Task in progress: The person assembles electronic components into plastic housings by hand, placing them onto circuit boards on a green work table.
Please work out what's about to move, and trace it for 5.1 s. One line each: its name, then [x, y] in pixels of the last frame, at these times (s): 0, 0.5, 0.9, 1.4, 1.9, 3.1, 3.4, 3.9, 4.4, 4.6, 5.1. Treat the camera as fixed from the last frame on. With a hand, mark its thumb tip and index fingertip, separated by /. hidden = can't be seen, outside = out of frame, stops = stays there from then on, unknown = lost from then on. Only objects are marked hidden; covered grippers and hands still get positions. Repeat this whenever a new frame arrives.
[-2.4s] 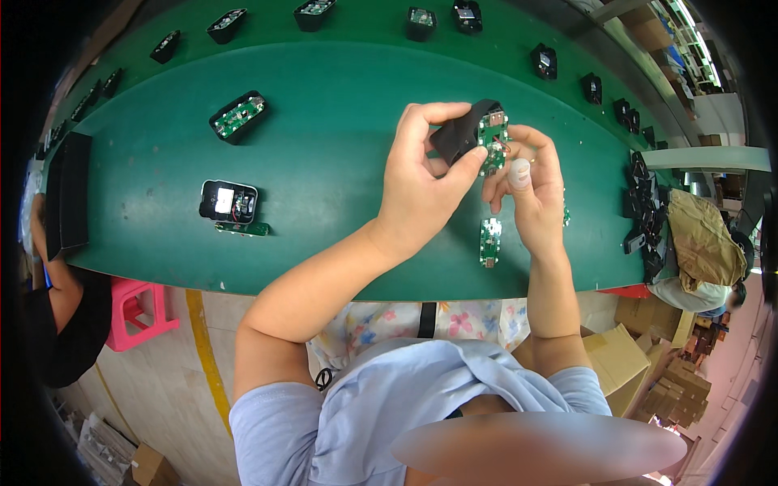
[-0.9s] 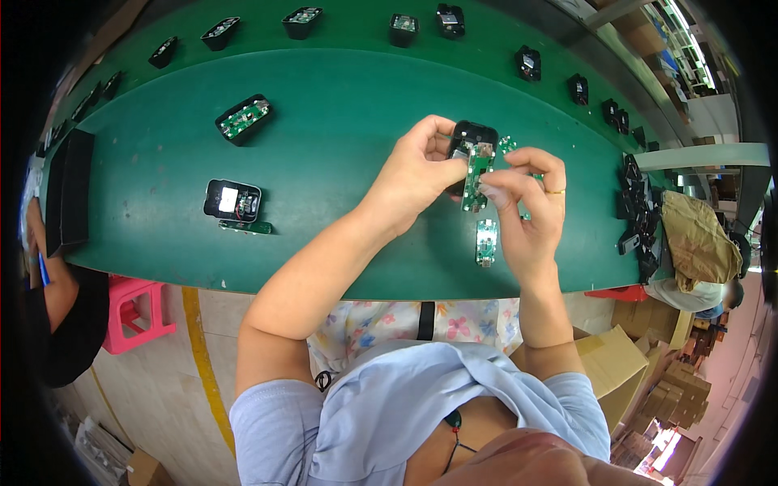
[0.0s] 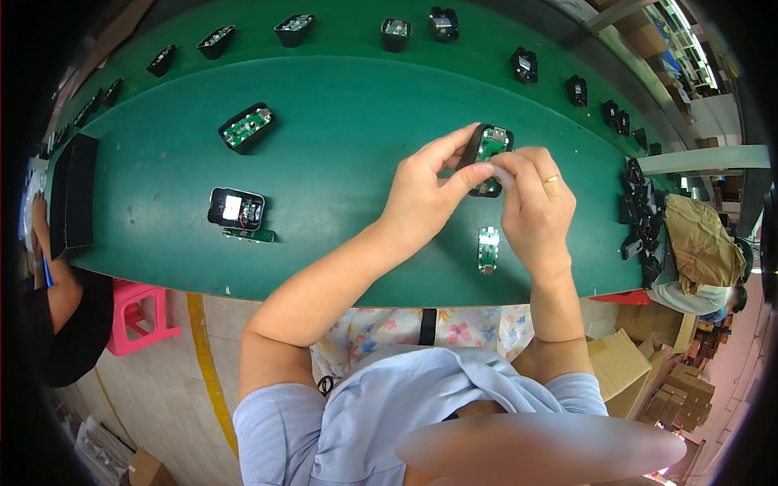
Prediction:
black plastic housing: [486, 158] [472, 156] [477, 48] [474, 46] [467, 43] stops
black plastic housing: [444, 23] [444, 23] [444, 23] [444, 22] [467, 149] [475, 158] [471, 158] [472, 154] [482, 169] [482, 169] [469, 177]
green circuit board: [490, 158] [474, 155] [477, 46] [474, 43] [469, 37] stops
green circuit board: hidden hidden [517, 161] [517, 161] [517, 161] [485, 189] [488, 175] [486, 175] [483, 163] [485, 165] [489, 170]
left hand: [489, 164]/[482, 127] [472, 157]/[465, 131] [470, 153]/[450, 117] [453, 136]/[432, 105] [450, 147]/[448, 131] [461, 152]/[461, 153] [460, 150]/[462, 152] [459, 149]/[462, 150] [482, 164]/[481, 144] [482, 163]/[481, 146] [475, 159]/[476, 152]
right hand: [504, 166]/[506, 158] [482, 147]/[480, 128] [474, 31]/[481, 30] [462, 23]/[466, 24] [520, 153]/[524, 134] [499, 203]/[507, 186] [502, 192]/[512, 174] [502, 193]/[510, 177] [501, 177]/[504, 170] [497, 179]/[506, 170] [497, 183]/[506, 174]

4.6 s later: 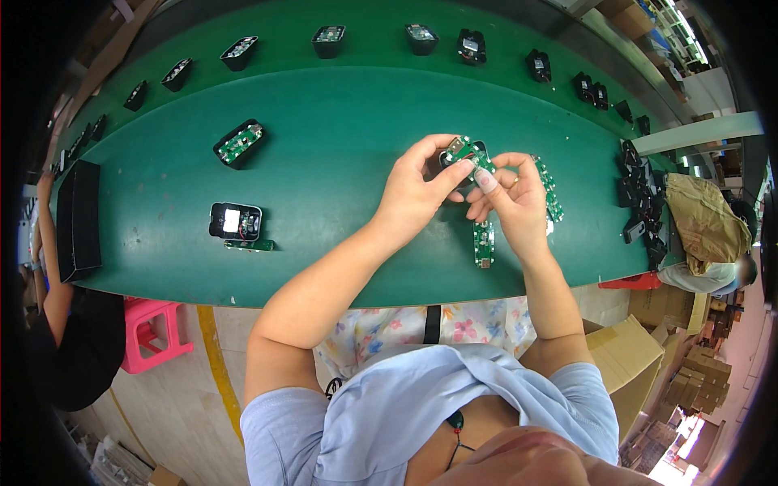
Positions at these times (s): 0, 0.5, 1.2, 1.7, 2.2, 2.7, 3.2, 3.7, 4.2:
black plastic housing: [462, 163] [450, 172] [451, 174] [448, 163] [448, 173] [449, 165] [449, 165] [446, 164] [448, 157]
green circuit board: [472, 159] [477, 164] [471, 189] [465, 181] [471, 185] [466, 169] [467, 165] [464, 157] [470, 158]
left hand: [467, 158]/[466, 141] [460, 154]/[461, 147] [472, 168]/[471, 152] [469, 165]/[474, 156] [471, 160]/[474, 149] [462, 156]/[459, 138] [464, 158]/[464, 138] [460, 156]/[462, 134] [460, 150]/[459, 124]

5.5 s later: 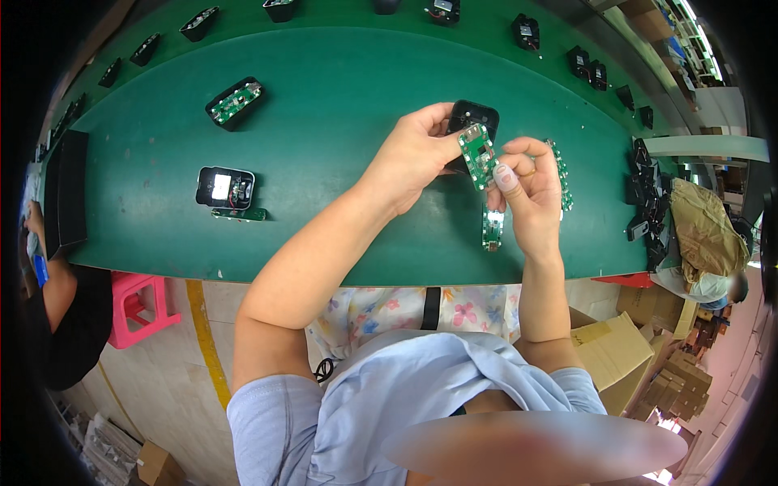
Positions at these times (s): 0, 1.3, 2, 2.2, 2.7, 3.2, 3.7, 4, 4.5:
black plastic housing: [472, 129] [491, 138] [485, 137] [481, 137] [476, 60] [470, 39] [462, 15] stops
black plastic housing: [442, 10] [442, 10] [442, 10] [442, 10] [442, 10] outside [461, 101] [504, 144] [492, 157]
green circuit board: [479, 156] [497, 138] [489, 135] [485, 133] [474, 57] [461, 30] outside stops
left hand: [478, 126]/[479, 114] [489, 133]/[488, 109] [483, 134]/[485, 110] [479, 137]/[481, 112] [475, 124]/[451, 75] [470, 120]/[456, 76] [456, 109]/[446, 87] [474, 133]/[474, 127] [460, 137]/[461, 117]
right hand: [500, 165]/[509, 144] [504, 143]/[508, 138] [498, 146]/[503, 112] [488, 140]/[493, 118] [479, 57]/[482, 47] outside/[444, 4] [472, 109]/[474, 88] [500, 179]/[501, 158] [514, 230]/[490, 208]

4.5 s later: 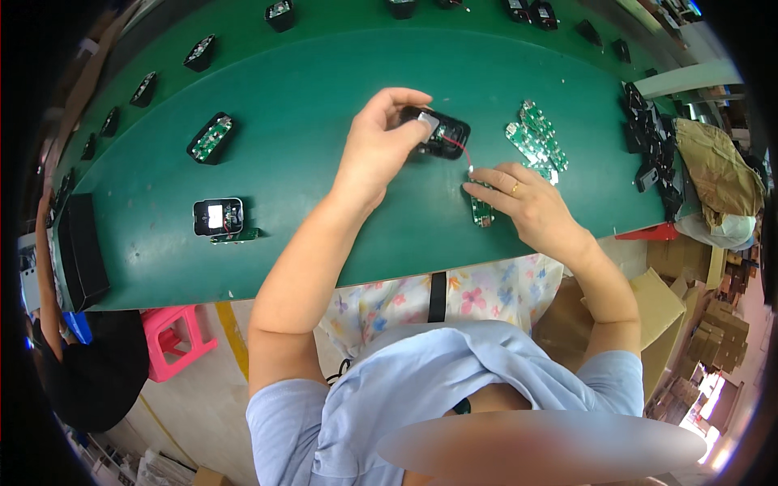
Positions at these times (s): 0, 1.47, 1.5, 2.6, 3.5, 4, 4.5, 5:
black plastic housing: [435, 132] [424, 122] [426, 122] [419, 117] [414, 118] [400, 102] [402, 106] [416, 110]
green circuit board: [481, 203] [452, 127] [453, 129] [442, 122] [433, 111] [422, 105] [424, 103] [453, 97]
left hand: [428, 119]/[426, 100] [448, 115]/[444, 101] [451, 118]/[447, 102] [437, 112]/[434, 89] [442, 114]/[436, 87] [420, 96]/[415, 73] [426, 102]/[420, 77] [425, 107]/[422, 76]
right hand: [509, 202]/[478, 184] [469, 132]/[469, 110] [469, 132]/[468, 112] [472, 130]/[472, 120] [472, 132]/[471, 121] [457, 115]/[461, 86] [442, 99]/[440, 91] [484, 106]/[492, 77]

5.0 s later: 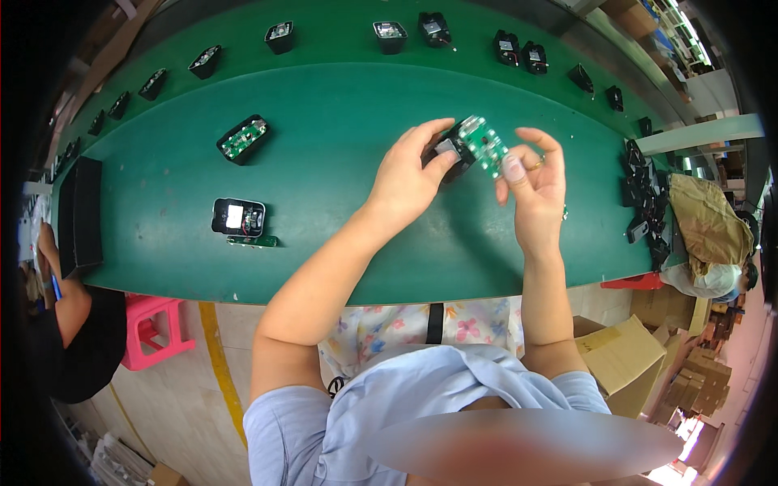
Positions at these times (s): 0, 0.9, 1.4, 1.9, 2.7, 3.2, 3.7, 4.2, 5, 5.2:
black plastic housing: [451, 152] [450, 154] [474, 150] [469, 149] [460, 43] [455, 38] [448, 31] [448, 31] [446, 79] [466, 105]
black plastic housing: [434, 29] [434, 29] [434, 29] [434, 29] [434, 29] [410, 9] [466, 144] [460, 179] stops
green circuit board: [485, 146] [468, 167] [480, 150] [471, 149] [460, 41] [455, 34] [448, 26] [448, 26] [447, 78] [468, 103]
left hand: [454, 148]/[454, 119] [460, 146]/[449, 139] [465, 140]/[469, 127] [467, 150]/[464, 126] [451, 142]/[430, 112] [444, 137]/[431, 117] [448, 144]/[444, 128] [455, 172]/[443, 148] [439, 100]/[426, 67] [453, 113]/[457, 83]
right hand: [507, 156]/[516, 131] [475, 180]/[479, 160] [491, 155]/[495, 150] [477, 154]/[483, 151] [456, 25]/[462, 24] [427, 19]/[435, 22] [482, 156]/[487, 141] [478, 64]/[485, 37] [455, 118]/[457, 39] [494, 119]/[494, 89]

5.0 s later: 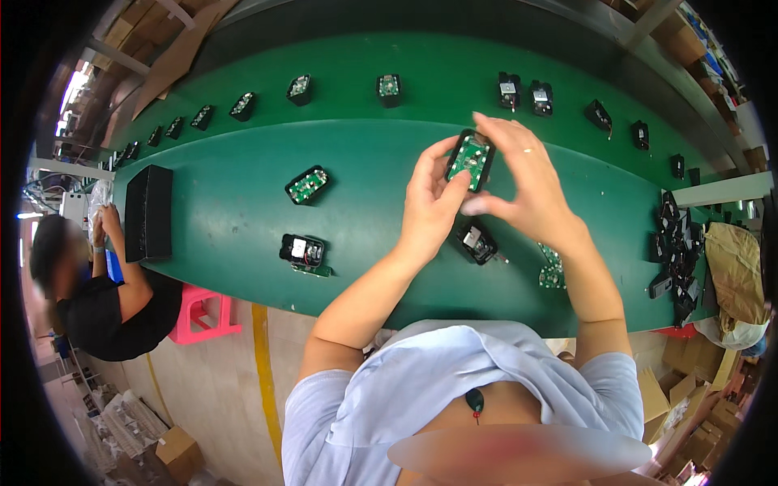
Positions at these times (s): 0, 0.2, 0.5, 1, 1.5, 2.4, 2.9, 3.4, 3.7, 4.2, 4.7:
black plastic housing: [470, 160] [484, 186] [496, 198] [498, 198] [503, 199] [505, 200] [504, 201] [506, 201] [507, 194] [428, 76] [418, 81]
black plastic housing: [508, 91] [508, 91] [508, 91] [508, 91] [508, 91] [508, 91] [508, 91] [508, 91] [508, 91] [508, 91] [486, 104]
green circuit board: [470, 160] [486, 185] [497, 196] [500, 197] [504, 198] [510, 199] [517, 194] [514, 199] [473, 133] [428, 75] [418, 78]
left hand: [468, 171]/[461, 136] [477, 187]/[485, 155] [491, 201]/[499, 169] [497, 206]/[503, 168] [501, 206]/[507, 169] [500, 208]/[515, 171] [504, 205]/[518, 171] [504, 210]/[517, 173] [500, 207]/[516, 171] [428, 77]/[412, 72] [479, 93]/[472, 76]
right hand: [479, 191]/[481, 121] [512, 194]/[514, 168] [518, 204]/[521, 188] [525, 209]/[527, 198] [519, 206]/[523, 195] [535, 218]/[532, 202] [534, 227]/[533, 213] [523, 209]/[528, 201] [515, 200]/[522, 196] [477, 101]/[487, 118] [486, 108]/[486, 108]

